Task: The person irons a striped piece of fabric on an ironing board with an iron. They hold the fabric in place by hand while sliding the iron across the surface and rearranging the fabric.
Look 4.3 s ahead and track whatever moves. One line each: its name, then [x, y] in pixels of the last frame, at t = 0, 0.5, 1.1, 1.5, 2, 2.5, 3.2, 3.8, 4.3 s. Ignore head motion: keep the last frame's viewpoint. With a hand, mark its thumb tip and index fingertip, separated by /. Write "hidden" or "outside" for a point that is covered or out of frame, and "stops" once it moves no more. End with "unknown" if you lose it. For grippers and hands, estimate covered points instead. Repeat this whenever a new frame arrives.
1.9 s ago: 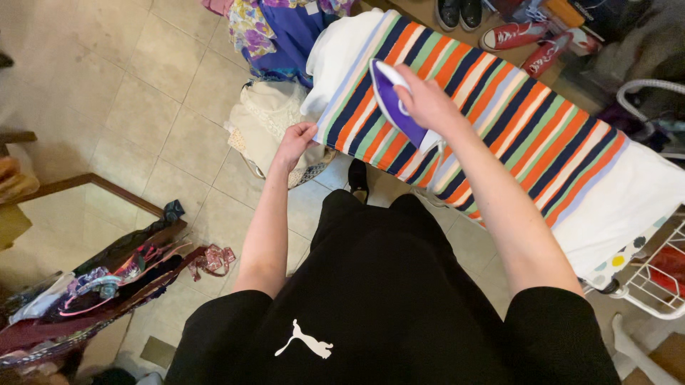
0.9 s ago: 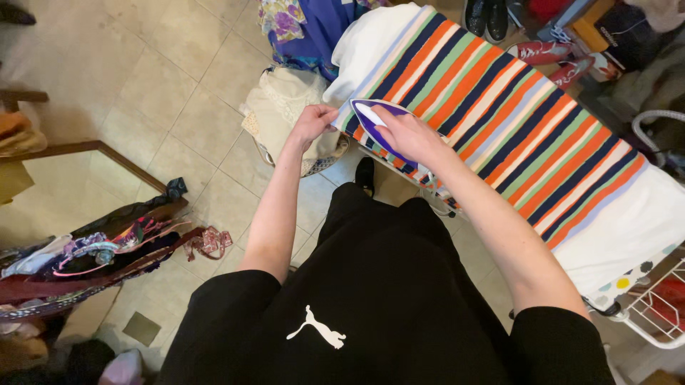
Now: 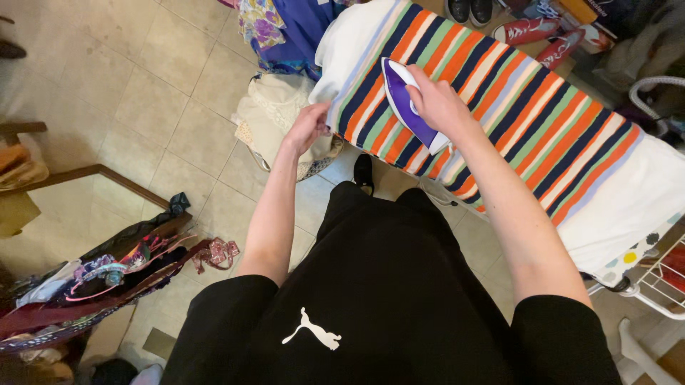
purple and white iron: [411, 105] [411, 105] [410, 107] [408, 129] [445, 168] [543, 188] [521, 189] [567, 206] [569, 195]
multicolored striped fabric: [484, 113] [489, 112] [484, 115] [482, 117] [481, 125] stops
left hand: [329, 110]/[336, 111] [358, 113]/[348, 109] [338, 112]/[341, 114] [328, 111]/[330, 114] stops
right hand: [408, 87]/[407, 71] [407, 88]/[405, 70] [407, 89]/[405, 73] [402, 117]/[397, 98] [442, 161]/[444, 140] [552, 172]/[562, 161] [533, 176]/[540, 163] [588, 198]/[596, 192] [586, 184]/[594, 175]

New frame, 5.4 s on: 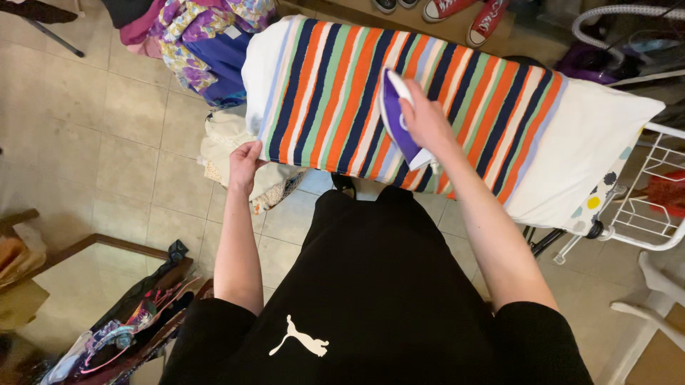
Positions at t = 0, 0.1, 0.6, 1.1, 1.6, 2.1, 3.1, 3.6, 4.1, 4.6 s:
purple and white iron: [401, 118] [378, 129] [357, 117] [401, 74] [302, 125] [308, 74] [326, 156] [399, 109] [476, 144] [423, 185]
multicolored striped fabric: [407, 107] [410, 107] [399, 106] [393, 103] [392, 103] [389, 99] [396, 101] [393, 106] [401, 114] [403, 114]
right hand: [397, 101]/[399, 80] [370, 115]/[372, 94] [347, 104]/[344, 84] [413, 37]/[418, 34] [295, 115]/[286, 93] [290, 62]/[286, 40] [312, 162]/[302, 147] [386, 92]/[389, 71] [493, 121]/[500, 111] [419, 174]/[427, 153]

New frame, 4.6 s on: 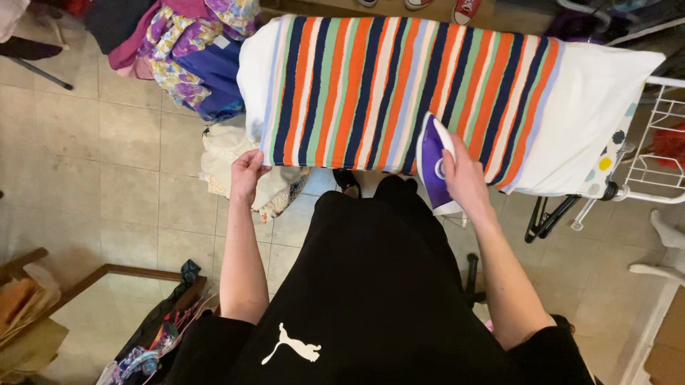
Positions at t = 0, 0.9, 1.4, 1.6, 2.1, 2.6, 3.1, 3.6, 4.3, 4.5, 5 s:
purple and white iron: [439, 164] [460, 76] [355, 98] [328, 130] [306, 121] [349, 54] [440, 116] [465, 183] [553, 197] [577, 193] [601, 154]
multicolored striped fabric: [407, 98] [408, 95] [408, 90] [407, 90] [404, 82] [403, 85] [410, 94] stops
left hand: [261, 152]/[264, 150] [262, 153]/[265, 152] [262, 152]/[264, 150] [262, 150]/[266, 148] [261, 150]/[265, 148] [262, 154]/[265, 150] [268, 150]/[268, 157] [358, 87]/[356, 95] [377, 140]/[378, 146] [380, 166]/[379, 172] [364, 201]/[362, 203]
right hand: [435, 152]/[439, 132] [477, 41]/[481, 30] [348, 76]/[344, 57] [312, 121]/[299, 106] [289, 122]/[275, 115] [336, 28]/[336, 17] [444, 95]/[450, 80] [482, 184]/[476, 187] [583, 192]/[569, 194] [614, 185]/[598, 189] [641, 136]/[623, 145]

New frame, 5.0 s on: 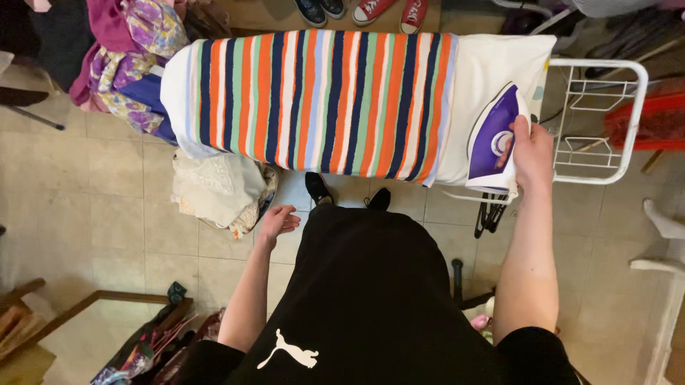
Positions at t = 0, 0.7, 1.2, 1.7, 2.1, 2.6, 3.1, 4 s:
purple and white iron: [496, 139] [492, 186] [493, 275] [612, 234] [616, 142] [605, 133] [597, 137] [597, 137]
left hand: [295, 207]/[296, 209] [312, 222]/[313, 225] [332, 204]/[332, 207] [328, 212]/[330, 215] [324, 225]/[327, 227] [321, 231]/[324, 233] [287, 209]/[290, 212] [224, 152]/[211, 149]
right hand: [522, 116]/[512, 127] [519, 179]/[508, 185] [511, 275]/[502, 288] [652, 237]/[625, 251] [654, 111]/[632, 136] [630, 101]/[619, 122] [643, 99]/[662, 113] [415, 177]/[428, 183]

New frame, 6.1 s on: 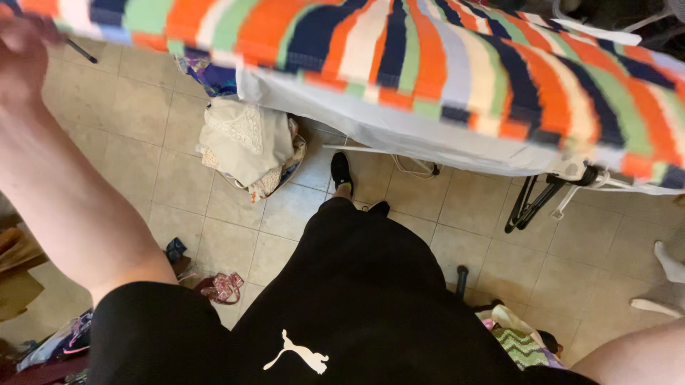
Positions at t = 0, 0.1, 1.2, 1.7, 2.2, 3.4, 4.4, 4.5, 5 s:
multicolored striped fabric: [417, 64] [408, 122] [406, 100] [414, 77] [405, 71] [405, 75] [405, 75] [405, 75] [407, 80]
left hand: [22, 14]/[49, 29] [67, 89]/[79, 144] [274, 98]/[275, 101] [312, 2]/[305, 16] [290, 42]/[285, 52] [310, 111]/[308, 120] [309, 104]/[318, 105] [290, 77]/[298, 80] outside/[303, 12]
right hand: outside/[677, 220] outside/[676, 241] [505, 175]/[497, 176] [523, 53]/[524, 65] [507, 105]/[507, 106] [465, 160]/[462, 165] [448, 147]/[443, 141] [484, 126]/[478, 127] [527, 43]/[528, 50]

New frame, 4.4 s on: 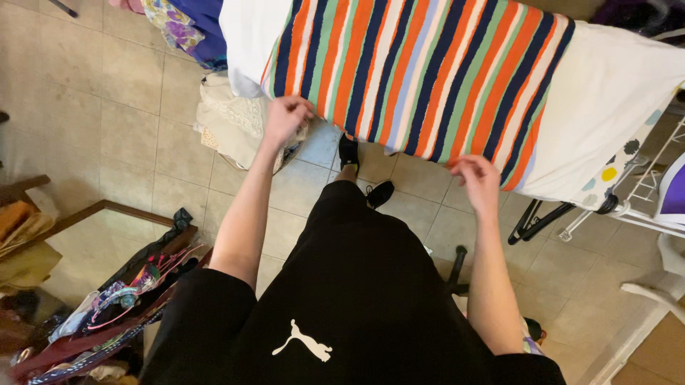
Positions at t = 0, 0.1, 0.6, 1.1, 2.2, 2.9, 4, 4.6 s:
purple and white iron: [673, 192] [673, 192] [673, 192] [673, 192] [673, 192] [673, 192] outside [544, 313]
left hand: [308, 111]/[318, 111] [287, 81]/[296, 84] outside outside/[269, 8] [258, 72]/[250, 76] [425, 150]/[434, 125] [440, 119]/[438, 137] [390, 166]/[391, 168]
right hand: [458, 168]/[453, 160] [500, 148]/[494, 148] [567, 46]/[566, 55] [552, 62]/[544, 75] [534, 182]/[532, 186] [558, 230]/[554, 227] outside [550, 329]/[550, 329]

